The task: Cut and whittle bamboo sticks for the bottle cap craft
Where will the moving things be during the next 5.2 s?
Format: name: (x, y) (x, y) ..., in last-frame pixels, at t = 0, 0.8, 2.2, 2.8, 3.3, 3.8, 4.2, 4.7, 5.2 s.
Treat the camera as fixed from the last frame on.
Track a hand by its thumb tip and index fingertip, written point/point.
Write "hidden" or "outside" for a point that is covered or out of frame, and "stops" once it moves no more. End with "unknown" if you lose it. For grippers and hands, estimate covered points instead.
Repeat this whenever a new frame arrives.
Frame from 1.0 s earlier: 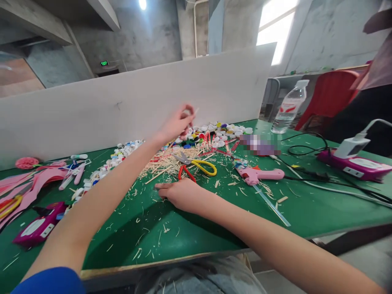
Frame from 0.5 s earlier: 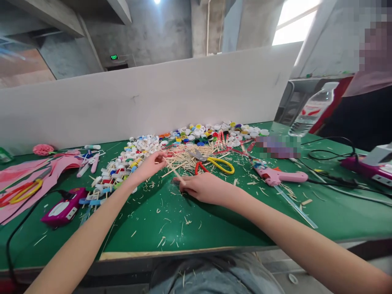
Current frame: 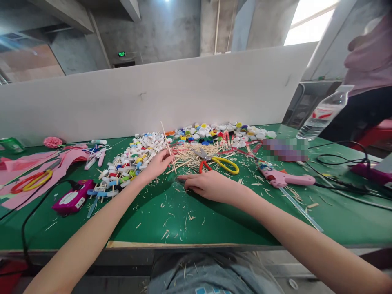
red utility knife: (185, 184) (185, 174) (185, 177) (182, 176) (183, 183) (181, 179) (183, 182) (185, 184) (183, 177)
right hand: (194, 187)/(188, 192) (195, 180)/(185, 181) (194, 184)/(184, 185) (193, 181)/(183, 182) (200, 183)/(174, 179) (203, 180)/(172, 174) (201, 181)/(173, 180) (200, 186)/(173, 185) (199, 180)/(172, 179)

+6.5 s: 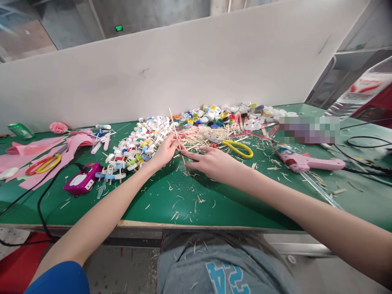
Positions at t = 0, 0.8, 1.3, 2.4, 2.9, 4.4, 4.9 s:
red utility knife: (194, 161) (195, 161) (197, 168) (195, 162) (196, 158) stops
right hand: (203, 164)/(188, 165) (208, 164)/(183, 161) (208, 170)/(187, 170) (212, 165)/(182, 162) (203, 162)/(186, 148) (205, 160)/(186, 153) (212, 163)/(184, 153)

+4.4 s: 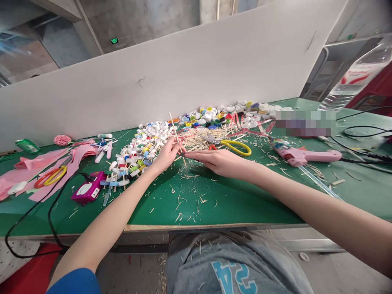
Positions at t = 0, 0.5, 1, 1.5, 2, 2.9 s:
right hand: (204, 161)/(185, 155) (211, 163)/(183, 156) (199, 166)/(188, 155) (201, 164)/(188, 153) (199, 162)/(203, 160) (200, 164)/(204, 161)

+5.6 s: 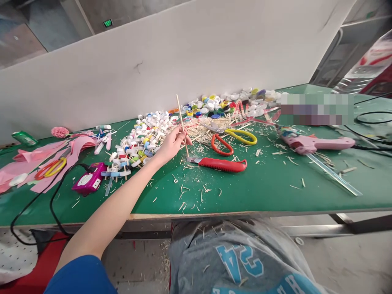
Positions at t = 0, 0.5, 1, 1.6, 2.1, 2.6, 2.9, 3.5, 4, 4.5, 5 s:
red utility knife: (217, 164) (217, 164) (208, 164) (203, 155) (202, 152) (200, 153) (201, 157) (202, 155) (202, 158) (208, 159) (200, 153)
left hand: (187, 130)/(188, 136) (187, 131)/(188, 136) (187, 131)/(188, 136) (186, 131)/(188, 135) (189, 131)/(190, 136) (186, 132)/(188, 136) (186, 132)/(188, 136) (188, 132)/(189, 137) (185, 132)/(188, 135) (178, 128)/(183, 130) (183, 130)/(186, 133)

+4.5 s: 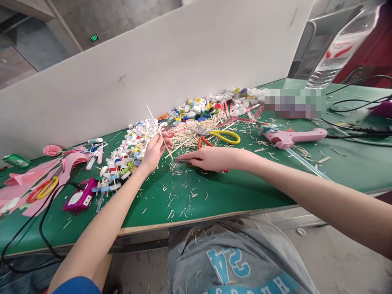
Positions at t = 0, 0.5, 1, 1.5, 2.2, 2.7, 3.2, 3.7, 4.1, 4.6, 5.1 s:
red utility knife: (194, 163) (186, 158) (188, 163) (187, 158) (187, 163) (186, 163) (185, 158) (184, 159) (186, 158) (185, 161) (185, 157)
left hand: (163, 136)/(167, 137) (167, 137)/(171, 140) (168, 137)/(172, 141) (167, 138)/(171, 141) (167, 137)/(171, 141) (163, 137)/(167, 144) (163, 134)/(166, 146) stops
right hand: (191, 161)/(177, 160) (189, 157)/(175, 151) (190, 161)/(177, 157) (190, 158)/(176, 152) (189, 163)/(175, 160) (189, 163)/(175, 160) (188, 158)/(175, 151) (188, 159)/(176, 152) (189, 160)/(177, 153) (187, 161)/(174, 158) (189, 158)/(177, 151)

